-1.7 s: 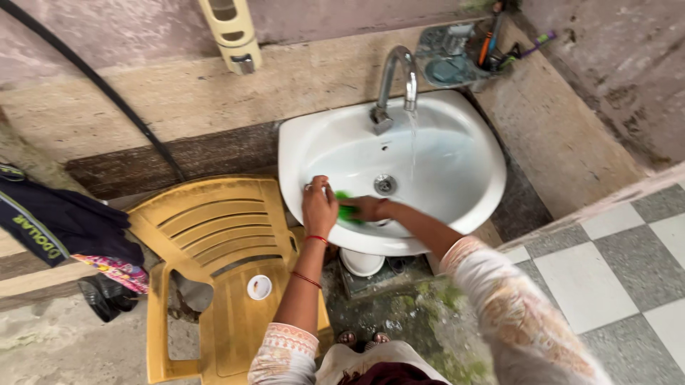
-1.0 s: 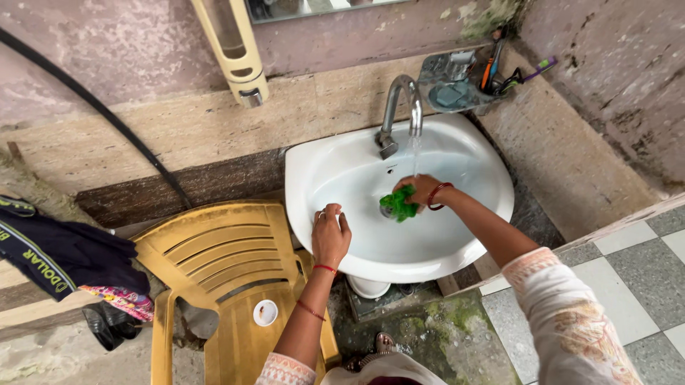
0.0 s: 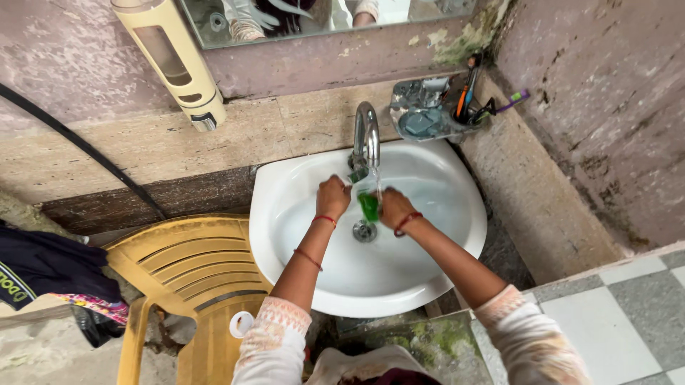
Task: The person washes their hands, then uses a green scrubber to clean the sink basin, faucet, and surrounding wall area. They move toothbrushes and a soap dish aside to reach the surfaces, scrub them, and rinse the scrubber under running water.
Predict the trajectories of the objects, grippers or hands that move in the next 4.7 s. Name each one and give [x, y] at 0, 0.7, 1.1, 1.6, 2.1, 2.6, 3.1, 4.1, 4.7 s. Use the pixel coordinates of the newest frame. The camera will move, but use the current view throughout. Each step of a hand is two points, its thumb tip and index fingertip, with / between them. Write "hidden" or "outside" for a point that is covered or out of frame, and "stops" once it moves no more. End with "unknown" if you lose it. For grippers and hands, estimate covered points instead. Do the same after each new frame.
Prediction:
green scrubber: [368, 205] [364, 214] [369, 193] [358, 217] [336, 220] [326, 230] [306, 230] [315, 237] [315, 237]
flat blue soap piece: hidden hidden hidden hidden hidden [404, 119] [367, 206] [316, 178] [316, 178]
left hand: [350, 187]/[342, 186] [357, 159]/[361, 157] [356, 186]/[359, 168] [350, 203]/[353, 195] [330, 206]/[332, 198] [323, 216]/[324, 208] [299, 217]/[301, 211] [300, 229]/[292, 204] [296, 227]/[292, 209]
right hand: [383, 211]/[371, 198] [374, 212]/[363, 199] [379, 194]/[369, 179] [383, 197]/[372, 183] [398, 127]/[421, 110] [416, 106]/[420, 97] [374, 194]/[375, 193] [442, 114]/[437, 111] [441, 121]/[428, 109]

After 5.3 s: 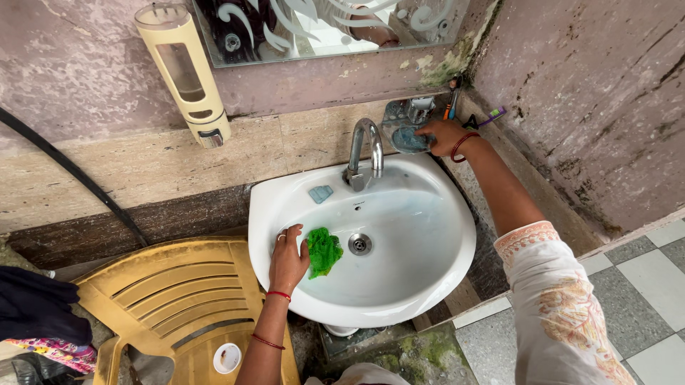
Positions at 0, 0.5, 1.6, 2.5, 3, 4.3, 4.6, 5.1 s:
green scrubber: [322, 251] [322, 251] [322, 251] [322, 251] [316, 254] [401, 135] [411, 133] [397, 139]
small blue soap piece: [415, 138] [415, 140] [343, 208] [320, 192] stops
right hand: [434, 148]/[417, 135] [428, 158]/[417, 140] [347, 211]/[347, 208] [346, 195]/[341, 195] [315, 274]/[306, 248] [405, 141]/[405, 135] [418, 138]/[413, 134] [408, 140]/[401, 130]

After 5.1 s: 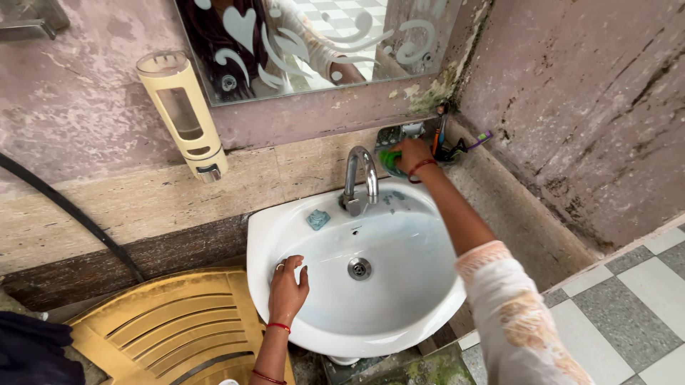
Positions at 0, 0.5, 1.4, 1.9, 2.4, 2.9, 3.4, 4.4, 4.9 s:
green scrubber: [391, 161] [406, 167] [419, 163] [396, 150] [385, 148] [383, 134] [418, 130] [391, 155] [415, 151]
right hand: [402, 162]/[394, 152] [409, 170]/[399, 161] [417, 165]/[417, 160] [402, 158]/[401, 152] [390, 149]/[382, 142] [395, 137]/[387, 132] [419, 139]/[408, 133] [404, 162]/[401, 152] [424, 158]/[424, 158]

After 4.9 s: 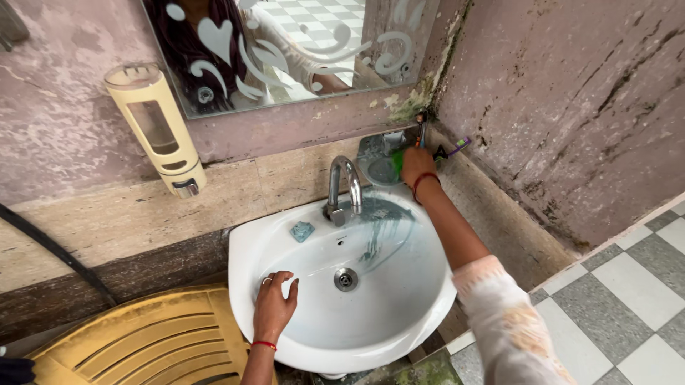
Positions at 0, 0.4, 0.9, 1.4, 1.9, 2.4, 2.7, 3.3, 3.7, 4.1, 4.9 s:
green scrubber: [398, 161] [401, 170] [396, 274] [406, 280] [400, 278] [399, 279] [418, 226] [412, 147] [400, 147] [421, 153] [381, 172]
bunch of toothbrushes: [430, 141] [430, 141] [430, 141] [451, 138] [507, 152] [361, 256] [304, 276] [283, 281] stops
left hand: [294, 284]/[290, 278] [308, 273]/[306, 263] [440, 161]/[418, 129] [439, 154]/[429, 144] [474, 168]/[469, 160] [354, 272]/[345, 270] [304, 284]/[301, 279] [294, 291]/[278, 272] [295, 289]/[285, 285] stops
right hand: [407, 167]/[407, 168] [412, 176]/[409, 172] [410, 279]/[393, 268] [408, 291]/[405, 277] [404, 291]/[399, 275] [403, 289]/[398, 272] [423, 239]/[424, 214] [412, 153]/[407, 143] [409, 151]/[410, 142] [421, 153]/[416, 144] [387, 184]/[376, 174]

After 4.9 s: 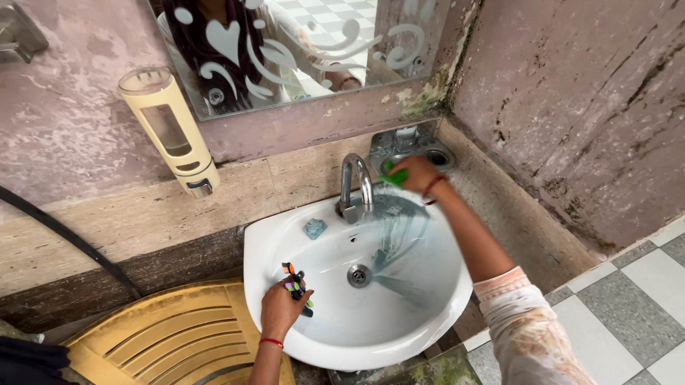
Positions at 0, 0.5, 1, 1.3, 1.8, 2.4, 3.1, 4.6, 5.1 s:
green scrubber: [394, 174] [421, 134] [405, 183] [387, 208] [393, 196] [436, 205] [458, 269] [397, 332] [269, 319]
bunch of toothbrushes: [296, 287] [295, 287] [296, 287] [298, 285] [297, 286] [298, 287] [301, 288] [241, 291] [181, 311]
left hand: [309, 293]/[299, 288] [309, 293]/[300, 286] [308, 293]/[299, 287] [310, 293]/[301, 287] [310, 292]/[301, 286] [311, 292]/[299, 285] [314, 292]/[305, 287] [258, 283]/[249, 279] [195, 300]/[187, 301]
right hand: [400, 186]/[388, 176] [421, 147]/[427, 146] [409, 193]/[399, 181] [393, 212]/[389, 201] [399, 203]/[392, 190] [428, 217]/[433, 210] [450, 288]/[447, 263] [398, 338]/[383, 335] [289, 323]/[279, 321]

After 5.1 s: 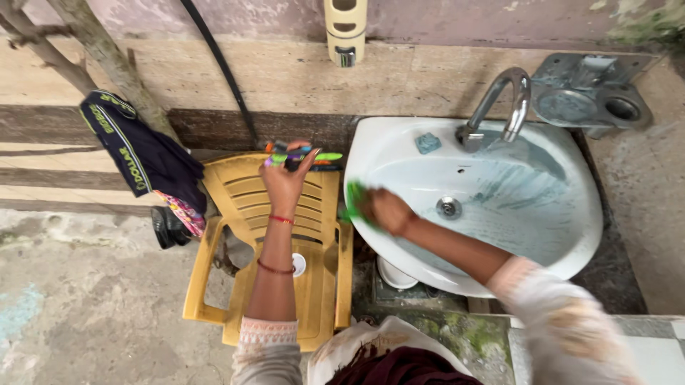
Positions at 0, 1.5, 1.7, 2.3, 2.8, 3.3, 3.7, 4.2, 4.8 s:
green scrubber: [356, 202] [356, 157] [382, 136] [484, 191] [473, 202] [495, 209] [502, 230] [462, 260] [461, 252]
bunch of toothbrushes: [300, 157] [307, 175] [317, 173] [341, 171] [353, 169] [378, 176] [377, 181] [374, 174] [377, 182]
left hand: [313, 153]/[306, 151] [321, 170]/[315, 167] [330, 170]/[324, 167] [357, 168]/[352, 163] [368, 169]/[362, 165] [395, 175]/[389, 170] [391, 180]/[386, 174] [387, 172]/[381, 165] [390, 179]/[384, 175]
right hand: [372, 212]/[364, 207] [377, 159]/[372, 138] [385, 148]/[387, 126] [470, 204]/[473, 203] [476, 202]/[480, 202] [501, 223]/[505, 225] [504, 238]/[504, 233] [463, 255]/[471, 260] [470, 255]/[460, 246]

